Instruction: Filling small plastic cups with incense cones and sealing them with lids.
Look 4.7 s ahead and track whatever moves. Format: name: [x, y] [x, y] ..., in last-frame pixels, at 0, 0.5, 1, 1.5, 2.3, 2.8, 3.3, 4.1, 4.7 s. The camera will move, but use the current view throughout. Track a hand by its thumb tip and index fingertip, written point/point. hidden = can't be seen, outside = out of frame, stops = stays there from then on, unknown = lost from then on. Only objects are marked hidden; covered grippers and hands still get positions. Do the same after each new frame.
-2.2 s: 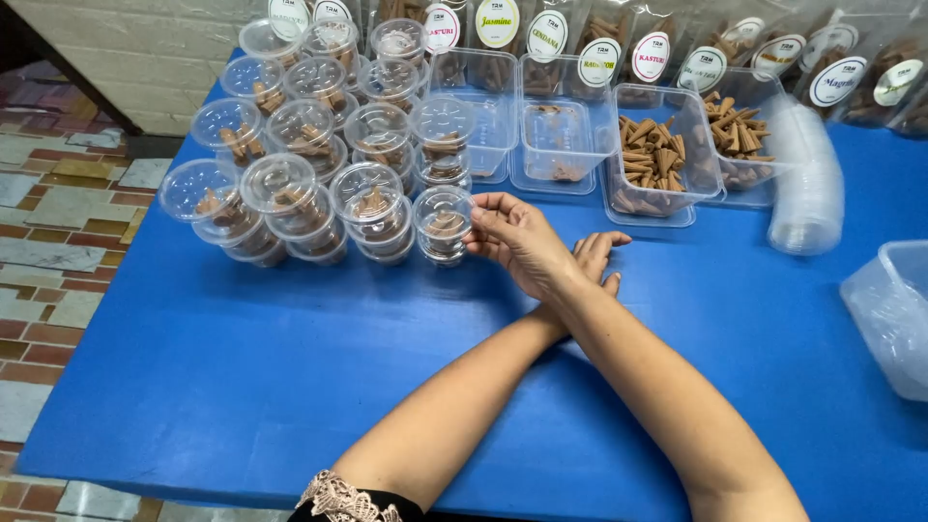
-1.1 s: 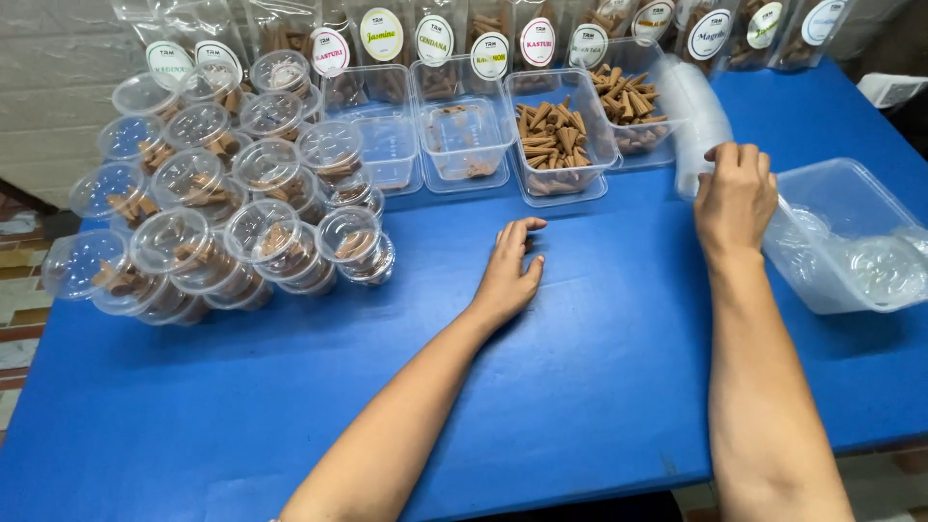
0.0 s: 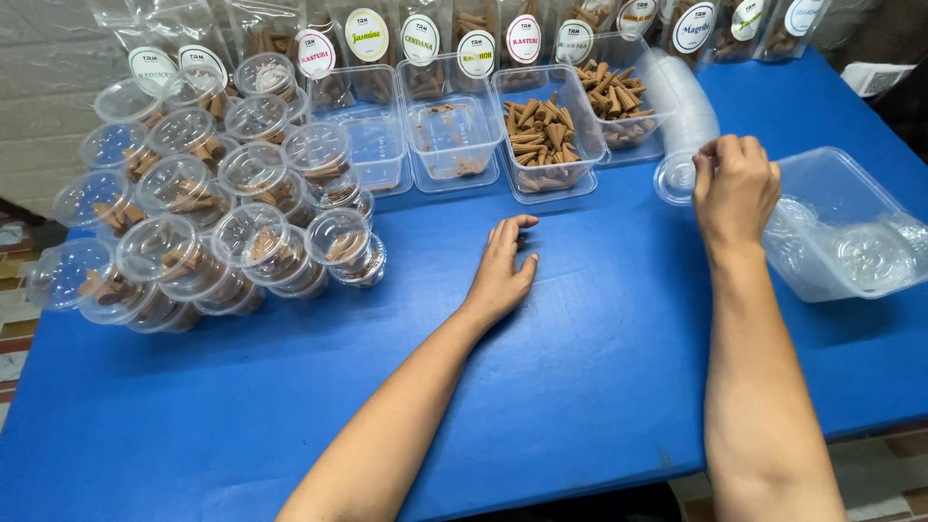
small clear plastic cup: [682, 177] [599, 203] [523, 235] [509, 222] [515, 223] stops
brown incense cones: hidden hidden hidden hidden [563, 150] [506, 218] [511, 225] [518, 235] [519, 236]
left hand: [533, 256]/[538, 224] [570, 279]/[541, 207] [552, 253]/[513, 206] [528, 244]/[484, 200] [532, 246]/[493, 199] [538, 245]/[502, 200] [540, 253]/[512, 205] [538, 246]/[500, 202] [538, 248]/[502, 203]
right hand: [700, 158]/[710, 154] [602, 181]/[611, 178] [557, 188]/[561, 201] [558, 149]/[573, 159] [559, 141]/[570, 155] [521, 225]/[516, 216] [529, 234]/[530, 235] [553, 142]/[566, 168] [544, 142]/[570, 190]

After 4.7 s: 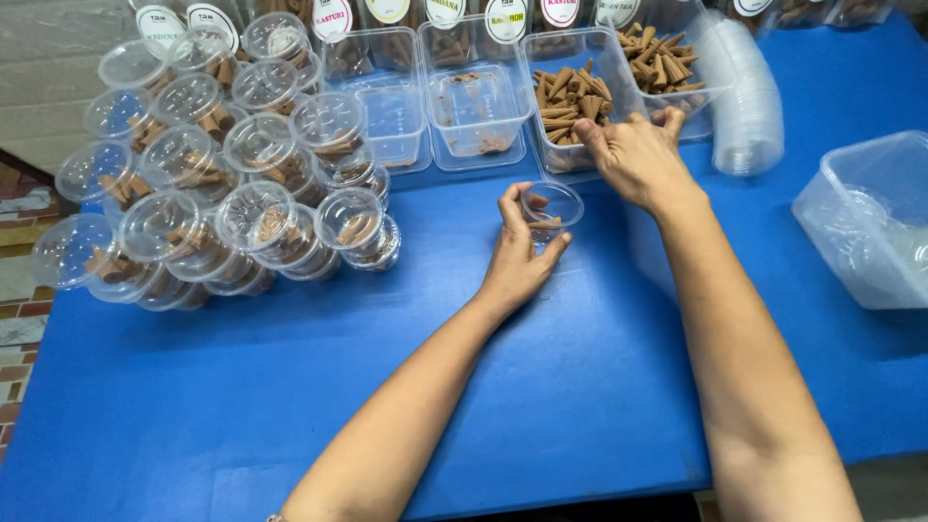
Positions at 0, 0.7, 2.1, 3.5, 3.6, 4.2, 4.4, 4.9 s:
brown incense cones: hidden hidden hidden [579, 102] [580, 102] [535, 208] [539, 210] [549, 216]
right hand: [581, 118]/[606, 172] [602, 103]/[581, 146] [586, 110]/[594, 135] [578, 111]/[572, 105] [583, 104]/[575, 101] [547, 224]/[548, 223] [549, 225]/[550, 224] [556, 174]/[556, 180]

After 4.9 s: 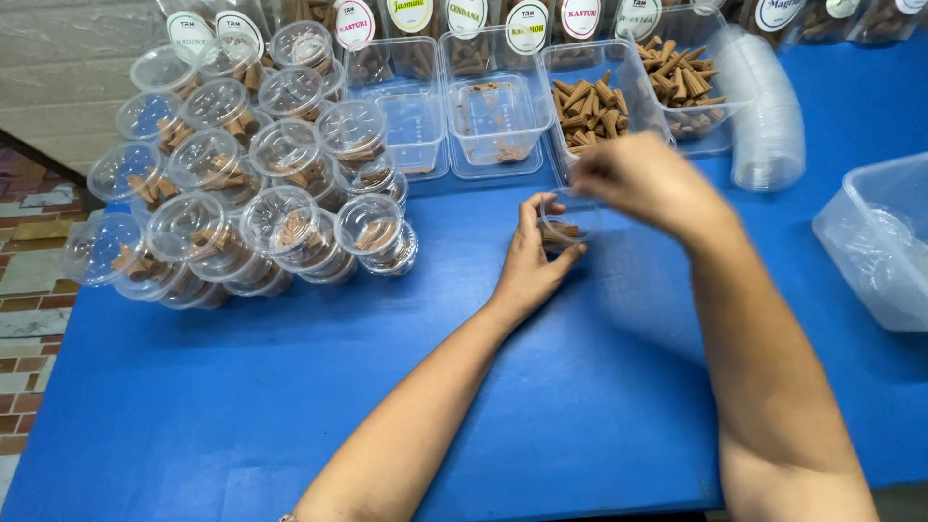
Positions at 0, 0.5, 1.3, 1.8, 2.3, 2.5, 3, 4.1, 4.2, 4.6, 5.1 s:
brown incense cones: hidden hidden hidden hidden hidden hidden [586, 137] [550, 209] [550, 210] [557, 221] [555, 223]
right hand: [574, 185]/[574, 190] [595, 117]/[596, 133] [571, 142]/[582, 164] [586, 120]/[593, 155] [594, 110]/[578, 147] [574, 130]/[577, 152] [578, 132]/[580, 147] [563, 225]/[552, 216] [563, 223]/[553, 214] [606, 136]/[592, 138] [591, 125]/[592, 142]

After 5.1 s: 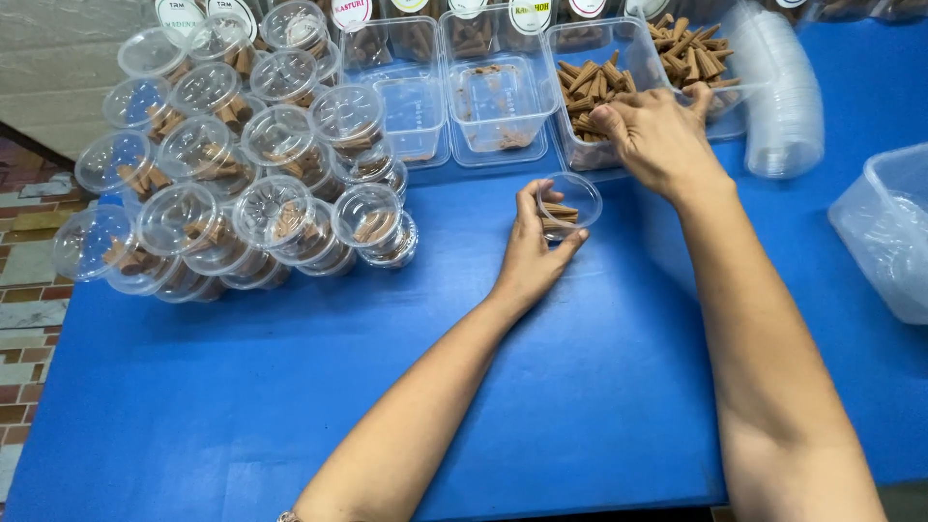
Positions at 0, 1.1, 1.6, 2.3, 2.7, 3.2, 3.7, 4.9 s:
brown incense cone: hidden [573, 164] [549, 204] [550, 202] [559, 205] [560, 209] stops
right hand: [600, 109]/[600, 127] [579, 165]/[581, 156] [563, 220]/[568, 213] [567, 202]/[568, 212] [579, 161]/[578, 163] [768, 126]/[768, 114] outside outside

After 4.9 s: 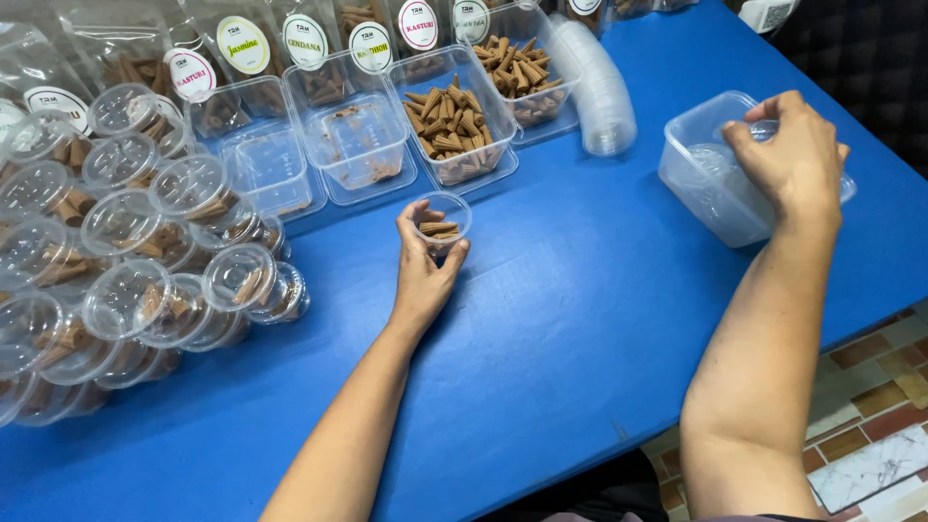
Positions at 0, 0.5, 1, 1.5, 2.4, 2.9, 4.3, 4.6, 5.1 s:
small clear plastic cup: [439, 223] [441, 224] [443, 223] [448, 224] [447, 231] [448, 233] [453, 221] [457, 222] [463, 234]
clear round plastic lid: [758, 136] [765, 89] [790, 68] [723, 65] [442, 224] [445, 220] [453, 214] [457, 216] [462, 229]
clear round plastic lid: hidden [762, 96] [664, 178] [592, 237] stops
left hand: [464, 240]/[428, 201] [465, 242]/[429, 202] [466, 240]/[431, 202] [470, 245]/[434, 202] [478, 247]/[425, 195] [469, 247]/[433, 201] [462, 239]/[433, 192] [469, 243]/[436, 192] [459, 250]/[451, 200]
right hand: [730, 124]/[749, 122] [815, 57]/[759, 76] [778, 91]/[777, 73] [729, 74]/[732, 85] [463, 242]/[456, 216] [455, 241]/[438, 217] [475, 211]/[477, 189] [478, 207]/[476, 195] [482, 207]/[479, 212]

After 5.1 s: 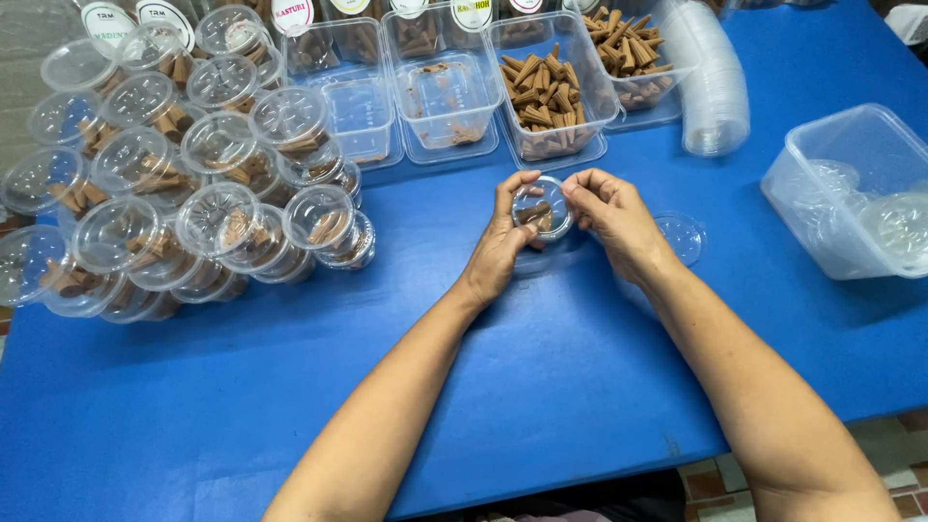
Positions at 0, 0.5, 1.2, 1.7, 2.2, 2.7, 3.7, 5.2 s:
small clear plastic cup: [541, 212] [546, 222] [557, 234] [555, 237] [553, 219] [531, 201] [317, 201] [299, 196]
clear round plastic lid: [541, 206] [546, 218] [555, 227] [555, 231] [553, 215] [530, 194] [315, 192] [295, 187]
left hand: [535, 227]/[535, 174] [527, 218]/[527, 202] [532, 206]/[544, 207] [533, 205]/[540, 213] [552, 221]/[549, 182] [518, 195]/[512, 166] [485, 185]/[505, 171] [496, 183]/[504, 171]
right hand: [567, 186]/[561, 191] [558, 186]/[551, 195] [550, 193]/[549, 200] [554, 200]/[551, 209] [565, 181]/[556, 188] [527, 229]/[536, 162] [315, 238]/[332, 149] [368, 216]/[377, 144]

